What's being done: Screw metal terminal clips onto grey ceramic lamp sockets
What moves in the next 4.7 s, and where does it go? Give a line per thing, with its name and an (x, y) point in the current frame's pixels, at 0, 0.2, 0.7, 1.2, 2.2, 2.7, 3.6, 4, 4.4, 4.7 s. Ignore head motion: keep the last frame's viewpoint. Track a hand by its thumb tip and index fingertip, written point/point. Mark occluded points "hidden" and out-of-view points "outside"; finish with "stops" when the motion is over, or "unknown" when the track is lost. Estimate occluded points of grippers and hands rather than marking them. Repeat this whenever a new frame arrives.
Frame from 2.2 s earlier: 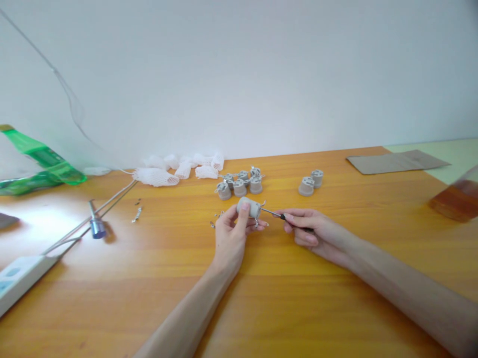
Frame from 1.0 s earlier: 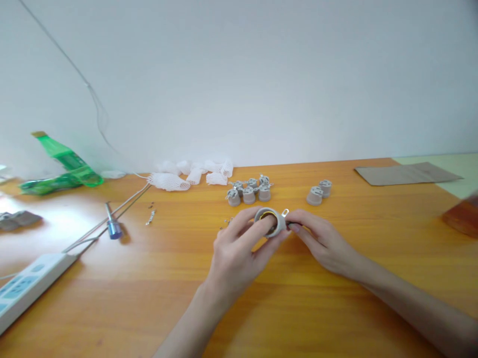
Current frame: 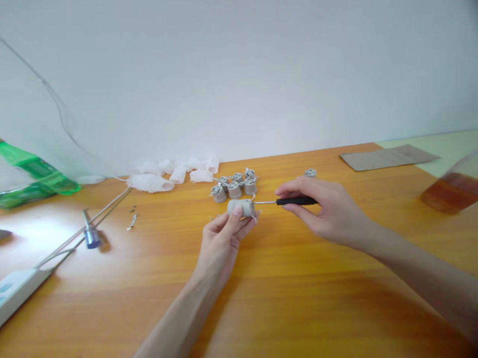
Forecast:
grey ceramic lamp socket with metal clip: (241, 209) (243, 209) (243, 211) (242, 211) (242, 213) (238, 211) (250, 236) (259, 232) (255, 231) (208, 204)
small black-handled screwdriver: (287, 201) (288, 200) (289, 205) (289, 205) (284, 212) (284, 210) (285, 209) (286, 209) (285, 209) (274, 219)
left hand: (243, 208)/(248, 208) (244, 209)/(250, 209) (245, 208)/(250, 209) (244, 210)/(250, 211) (245, 213)/(251, 214) (247, 219)/(241, 210) (268, 239)/(248, 231) (257, 242)/(261, 225) (256, 238)/(262, 223) (217, 214)/(212, 196)
right hand: (289, 204)/(278, 199) (290, 202)/(279, 198) (289, 199)/(279, 195) (284, 203)/(279, 199) (278, 213)/(268, 215) (281, 210)/(273, 210) (283, 208)/(276, 208) (283, 209)/(276, 208) (284, 209)/(277, 207) (267, 222)/(271, 219)

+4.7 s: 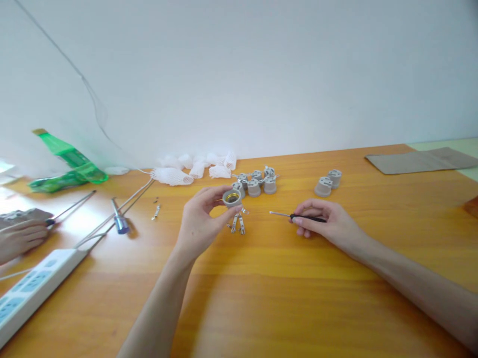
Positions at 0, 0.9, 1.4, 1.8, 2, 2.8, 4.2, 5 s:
grey ceramic lamp socket with metal clip: (233, 198) (212, 221) (218, 223) (221, 225) (222, 225) (229, 222) (265, 249) (262, 243)
small black-handled screwdriver: (298, 217) (251, 219) (251, 220) (256, 215) (257, 207) (256, 202) (272, 201) (274, 200)
left hand: (242, 208)/(236, 190) (217, 227)/(219, 219) (223, 231)/(224, 220) (226, 232)/(227, 221) (227, 232)/(230, 221) (236, 230)/(235, 217) (265, 259)/(268, 254) (269, 258)/(267, 254)
right hand: (293, 219)/(294, 217) (242, 221)/(244, 223) (244, 223)/(246, 225) (249, 215)/(251, 217) (253, 205)/(254, 207) (252, 201)/(251, 203) (269, 193)/(270, 198) (272, 193)/(272, 197)

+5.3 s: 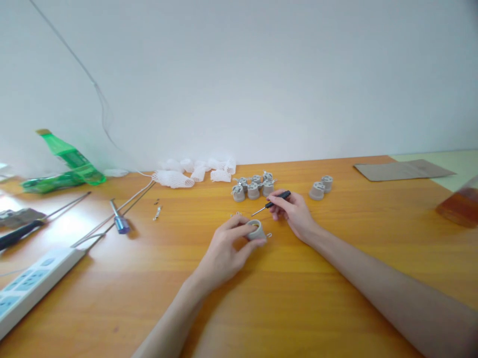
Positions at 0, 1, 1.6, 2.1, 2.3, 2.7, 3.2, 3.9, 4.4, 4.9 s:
grey ceramic lamp socket with metal clip: (255, 231) (221, 214) (221, 213) (224, 214) (229, 215) (238, 219) (238, 219) (238, 218) (234, 216) (233, 216)
small black-handled screwdriver: (271, 203) (264, 216) (266, 210) (262, 215) (266, 202) (267, 196) (267, 197) (264, 197) (262, 202) (264, 205)
left hand: (261, 239)/(261, 238) (215, 208)/(222, 209) (219, 206)/(222, 210) (219, 208)/(224, 211) (222, 209)/(229, 213) (230, 211)/(238, 216) (230, 211)/(238, 215) (230, 212)/(239, 215) (227, 212)/(234, 215) (225, 212)/(233, 213)
right hand: (268, 196)/(269, 199) (258, 216)/(259, 220) (261, 207)/(263, 211) (256, 213)/(259, 217) (263, 197)/(264, 201) (265, 190)/(267, 192) (265, 190)/(266, 193) (262, 194)/(262, 195) (261, 198)/(261, 200) (259, 203)/(261, 205)

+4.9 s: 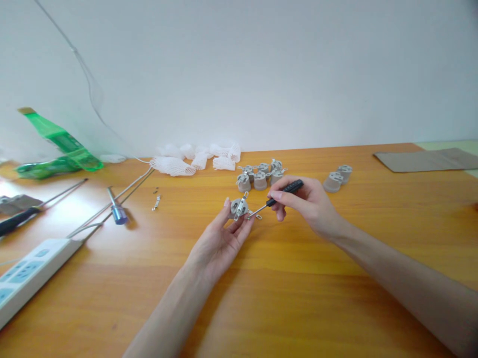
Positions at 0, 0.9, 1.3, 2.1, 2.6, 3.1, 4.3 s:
grey ceramic lamp socket with metal clip: (238, 208) (237, 207) (235, 207) (227, 203) (230, 203) (227, 203) (223, 205)
small black-handled screwdriver: (276, 198) (271, 215) (264, 225) (263, 230) (265, 225) (268, 221) (267, 207)
left hand: (230, 204)/(238, 205) (230, 202)/(238, 202) (228, 202)/(236, 204) (221, 200)/(227, 201) (221, 200)/(231, 204) (218, 199)/(227, 201) (226, 200)/(228, 200)
right hand: (271, 195)/(272, 197) (264, 223)/(258, 226) (260, 235)/(253, 237) (258, 240)/(249, 240) (261, 236)/(252, 237) (265, 230)/(257, 231) (265, 209)/(250, 213)

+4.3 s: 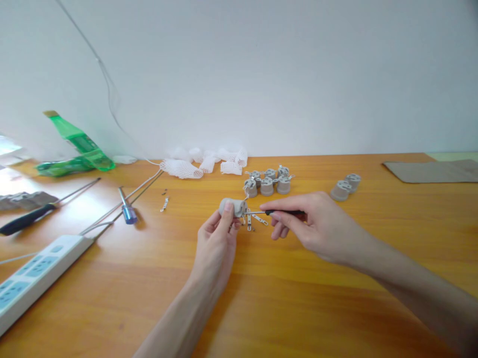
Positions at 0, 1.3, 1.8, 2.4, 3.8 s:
grey ceramic lamp socket with metal clip: (233, 209) (239, 212) (236, 210) (241, 208) (244, 210)
small black-handled screwdriver: (276, 213) (275, 221) (275, 216) (281, 209) (288, 201)
right hand: (275, 215)/(259, 218) (284, 225)/(259, 224) (271, 213)/(266, 229) (275, 211)/(269, 217) (284, 204)/(273, 206)

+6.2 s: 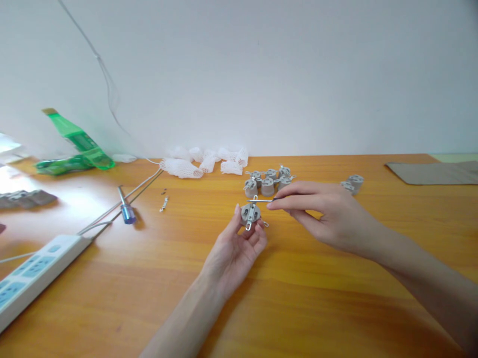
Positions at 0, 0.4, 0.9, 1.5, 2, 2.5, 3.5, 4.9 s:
grey ceramic lamp socket with metal clip: (250, 214) (252, 214) (246, 212) (233, 206) (237, 207) (253, 216) (261, 221) (260, 220)
small black-handled screwdriver: (282, 201) (282, 201) (273, 207) (292, 234) (292, 234) (307, 205) (303, 198) (293, 199)
tiny metal screw: hidden hidden hidden (268, 251) (274, 251) (270, 222) (265, 210) (259, 207)
left hand: (240, 209)/(251, 211) (241, 210)/(251, 212) (238, 210)/(246, 211) (224, 204)/(232, 205) (227, 205)/(237, 207) (244, 211)/(252, 213) (252, 215)/(260, 218) (249, 214)/(258, 217)
right hand: (291, 207)/(267, 212) (299, 210)/(266, 213) (297, 214)/(270, 214) (296, 237)/(283, 244) (301, 239)/(285, 249) (306, 210)/(296, 213) (301, 205)/(291, 204) (301, 203)/(288, 204)

